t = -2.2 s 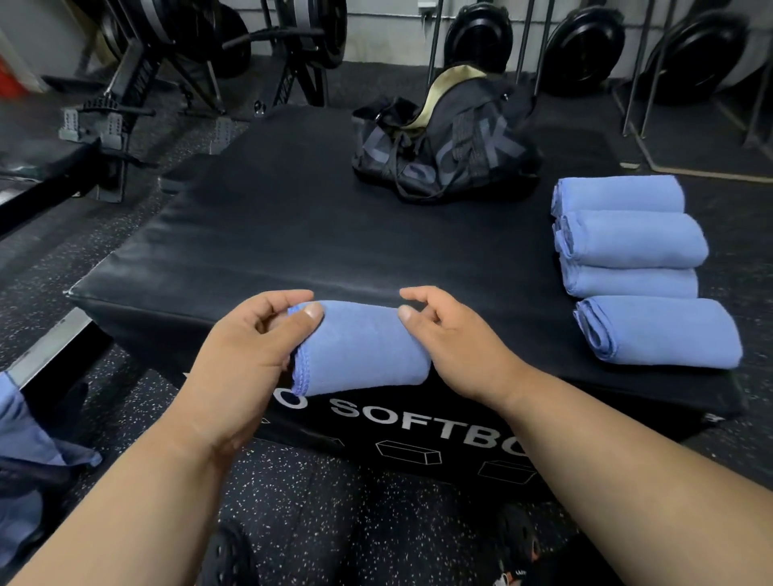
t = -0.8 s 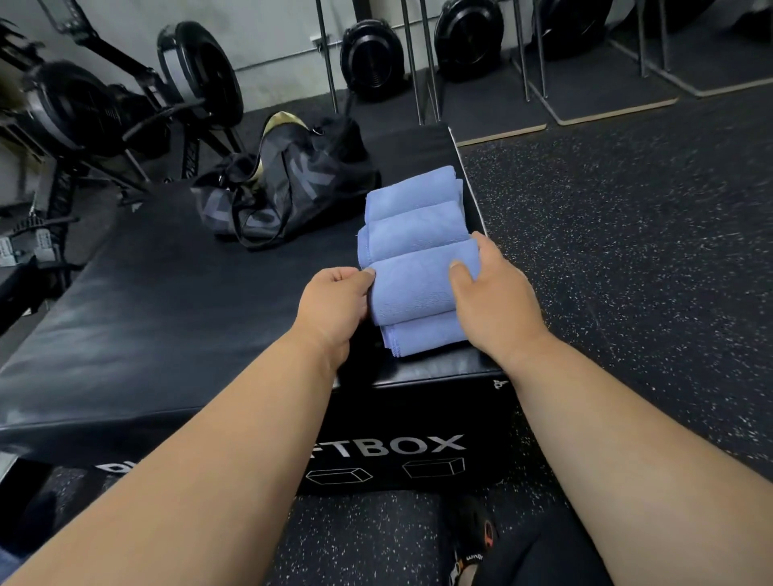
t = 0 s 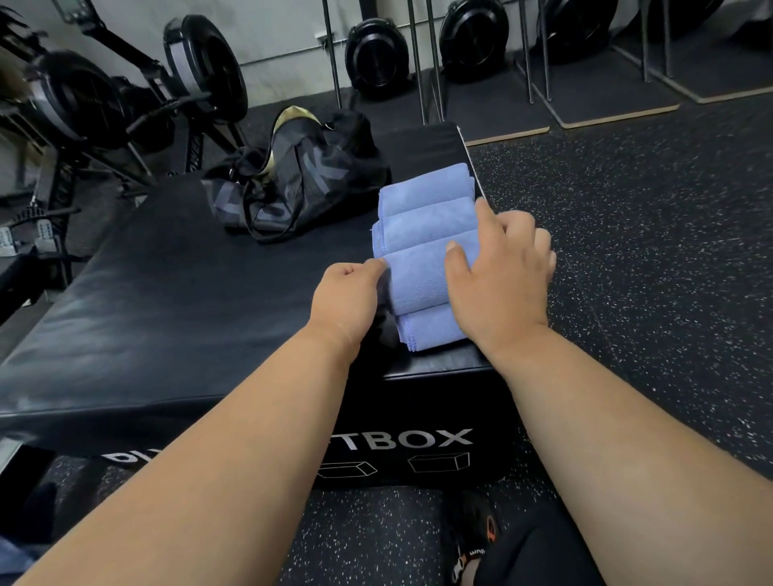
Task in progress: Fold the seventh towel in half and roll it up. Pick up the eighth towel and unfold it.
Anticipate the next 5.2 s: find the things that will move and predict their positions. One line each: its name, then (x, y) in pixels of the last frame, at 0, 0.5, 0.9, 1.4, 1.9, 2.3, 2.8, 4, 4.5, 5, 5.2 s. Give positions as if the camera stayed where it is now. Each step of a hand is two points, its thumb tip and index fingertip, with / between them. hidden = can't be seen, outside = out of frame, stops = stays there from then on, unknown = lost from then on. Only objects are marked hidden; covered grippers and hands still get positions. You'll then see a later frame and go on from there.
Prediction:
light blue towel: (426, 272) (445, 266) stops
left hand: (384, 260)/(372, 287) (239, 366)/(246, 369) (84, 487)/(81, 494) outside outside outside outside outside outside outside outside
right hand: (455, 244)/(481, 204) (259, 371)/(254, 329) (123, 456)/(120, 429) outside outside outside outside outside outside outside outside

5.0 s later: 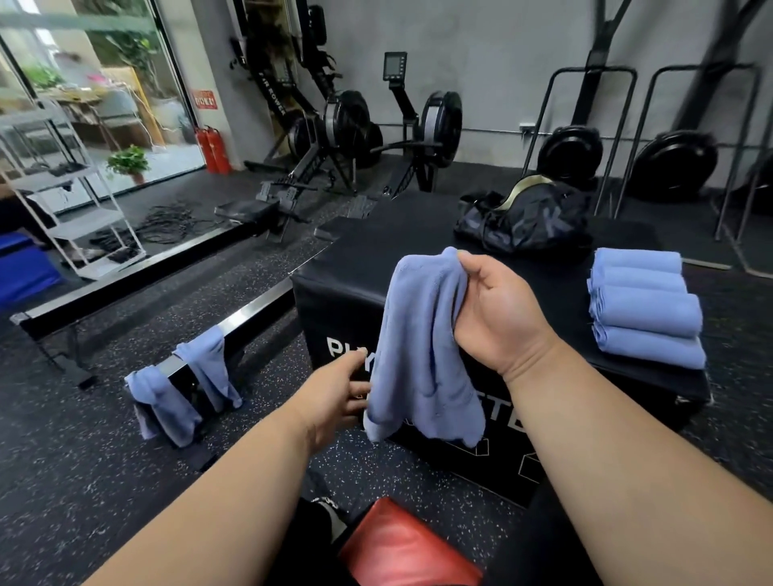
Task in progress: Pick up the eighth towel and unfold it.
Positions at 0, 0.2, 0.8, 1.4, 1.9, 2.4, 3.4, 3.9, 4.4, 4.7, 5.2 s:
light blue towel: (423, 348) (420, 352) (396, 352) (366, 377) (382, 339) (419, 358) (373, 338) (374, 350) (366, 341) (369, 330) (387, 353)
left hand: (365, 352)/(376, 367) (361, 351)/(383, 384) (304, 301)/(302, 277) (327, 300)/(338, 278) (285, 287)/(289, 262) (336, 348)/(348, 354) (277, 305)/(277, 267) (267, 294)/(268, 280) (253, 285)/(257, 274) (258, 278)/(252, 265) (270, 288)/(260, 280)
right hand: (449, 260)/(427, 266) (456, 246)/(444, 246) (489, 281)/(485, 284) (440, 346)/(436, 346) (467, 262)/(449, 271) (437, 283)/(449, 276) (482, 266)/(469, 264) (475, 256)/(464, 255) (465, 262)/(462, 263) (477, 259)/(472, 257) (483, 264)/(475, 265)

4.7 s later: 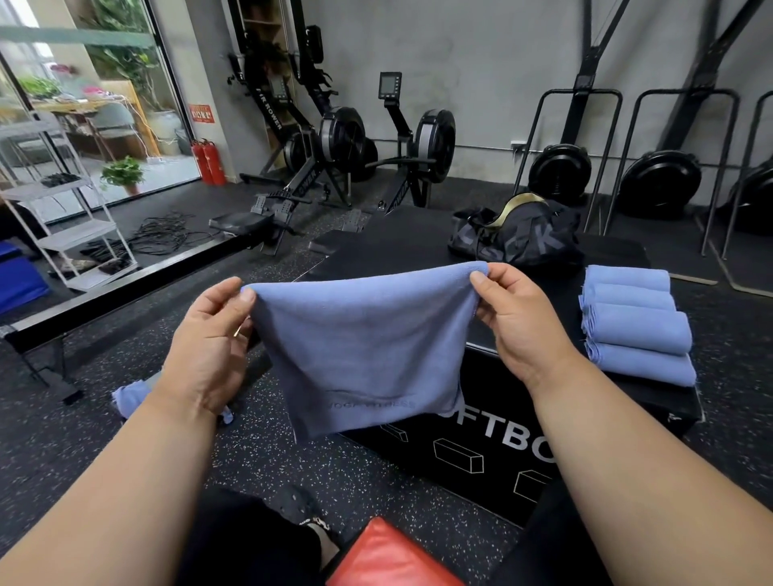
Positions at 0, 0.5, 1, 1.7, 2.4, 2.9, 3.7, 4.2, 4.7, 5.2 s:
light blue towel: (365, 348) (382, 371) (381, 363) (379, 371) (394, 398) (392, 424) (379, 422) (382, 409) (377, 414) (377, 413)
left hand: (253, 295)/(248, 284) (266, 306)/(256, 298) (258, 306)/(252, 294) (265, 289)/(262, 287) (348, 332)/(336, 311) (367, 337)/(356, 321) (388, 348)/(375, 326) (360, 333)/(359, 318) (370, 341)/(359, 326) (367, 353)/(350, 320)
right hand: (472, 278)/(466, 276) (477, 284)/(470, 284) (481, 288)/(477, 285) (484, 298)/(480, 296) (431, 334)/(422, 324) (424, 343)/(392, 335) (403, 340)/(380, 329) (388, 333)/(373, 329) (413, 330)/(389, 339) (414, 359)/(408, 349)

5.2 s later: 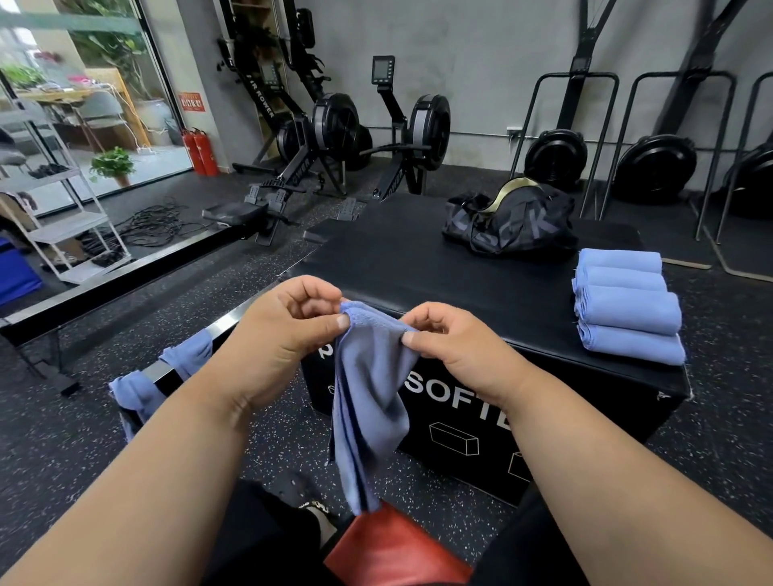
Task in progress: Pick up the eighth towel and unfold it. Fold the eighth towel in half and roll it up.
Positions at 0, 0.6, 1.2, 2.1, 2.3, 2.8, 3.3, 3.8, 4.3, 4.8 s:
light blue towel: (370, 393) (421, 379) (413, 422) (424, 362) (433, 330) (441, 276) (443, 277) (439, 281) (436, 278) (432, 273)
left hand: (356, 331)/(341, 301) (359, 330)/(359, 287) (375, 346)/(376, 344) (382, 285)/(381, 293) (401, 268)/(398, 276) (423, 208)/(424, 203) (406, 244)/(405, 240) (417, 343)/(425, 312) (417, 315)/(422, 309) (418, 299)/(421, 299)
right hand: (406, 340)/(399, 331) (415, 326)/(412, 326) (426, 325)/(422, 323) (449, 313)/(441, 307) (462, 292)/(459, 288) (470, 236)/(473, 221) (455, 264)/(454, 251) (449, 325)/(447, 302) (447, 326)/(448, 310) (453, 313)/(453, 314)

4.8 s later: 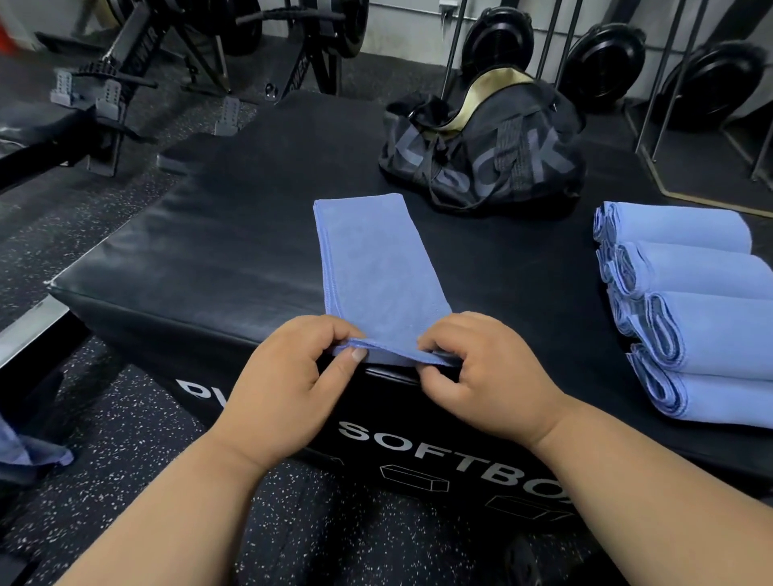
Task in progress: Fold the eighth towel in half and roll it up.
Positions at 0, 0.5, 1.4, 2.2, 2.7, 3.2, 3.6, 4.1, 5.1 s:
light blue towel: (378, 278) (379, 281) (374, 297) (375, 298) (375, 302) (375, 299) stops
left hand: (355, 349)/(362, 345) (362, 357)/(357, 351) (342, 322)/(323, 346) (363, 340)/(370, 321) (340, 333)/(355, 329) (377, 373)/(377, 348) (340, 370)/(367, 333) (335, 321)/(332, 305) (353, 349)/(337, 303)
right hand: (427, 364)/(428, 366) (435, 370)/(423, 347) (420, 308)/(425, 317) (416, 325)/(423, 304) (426, 321)/(423, 311) (422, 328)/(421, 322) (407, 378)/(396, 330) (425, 319)/(425, 291) (430, 300)/(426, 286)

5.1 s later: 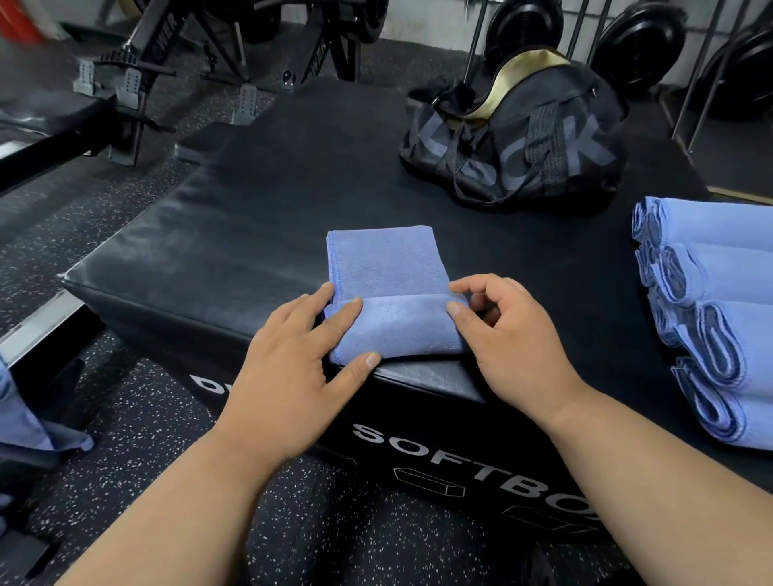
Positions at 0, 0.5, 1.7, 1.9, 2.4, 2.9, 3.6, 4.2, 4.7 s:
light blue towel: (390, 298) (392, 300) (386, 297) (389, 293) (396, 324) (392, 321) (384, 320) (440, 352) (531, 378)
left hand: (371, 356)/(355, 304) (338, 315)/(332, 276) (361, 362)/(361, 304) (357, 368)/(358, 299) (336, 306)/(341, 292) (356, 307)/(336, 264) (340, 302)/(338, 274) (387, 327)/(379, 274) (488, 380)/(457, 316)
right hand: (454, 303)/(451, 288) (456, 297)/(457, 288) (431, 329)/(422, 296) (424, 353)/(420, 287) (443, 297)/(444, 274) (435, 278)/(439, 288) (421, 307)/(408, 279) (470, 344)/(465, 299) (576, 369)/(578, 305)

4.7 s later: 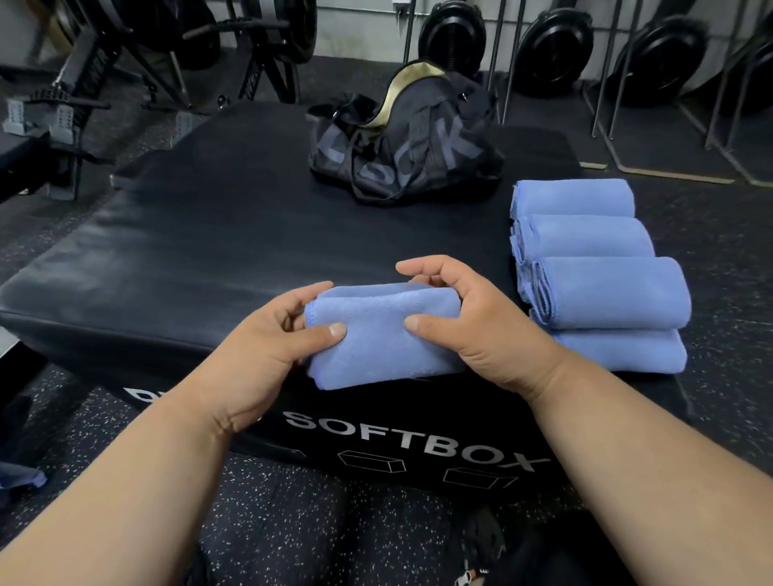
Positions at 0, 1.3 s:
light blue towel: (382, 335) (406, 322)
left hand: (346, 341)/(332, 295) (376, 316)/(350, 341)
right hand: (411, 322)/(401, 269) (446, 319)/(460, 285)

